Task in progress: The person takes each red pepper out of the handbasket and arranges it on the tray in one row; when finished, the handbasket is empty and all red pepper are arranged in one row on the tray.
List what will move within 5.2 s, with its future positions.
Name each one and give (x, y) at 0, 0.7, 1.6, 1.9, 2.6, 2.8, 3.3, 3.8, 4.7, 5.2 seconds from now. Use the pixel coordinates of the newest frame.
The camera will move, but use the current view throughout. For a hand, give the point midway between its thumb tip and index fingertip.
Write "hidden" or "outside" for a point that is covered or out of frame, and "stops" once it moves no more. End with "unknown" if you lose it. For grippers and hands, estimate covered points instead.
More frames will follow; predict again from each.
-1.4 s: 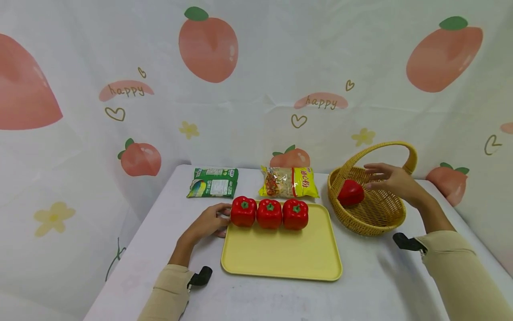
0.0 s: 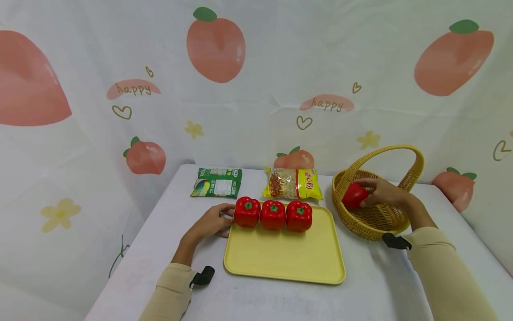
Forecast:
red bell pepper: (355, 196) (357, 200) (375, 199) (361, 203) (335, 208) (331, 210) (328, 214) (327, 216) stops
right hand: (355, 194) (359, 195) (375, 194) (360, 199) (334, 205) (330, 207) (326, 212) (324, 214) stops

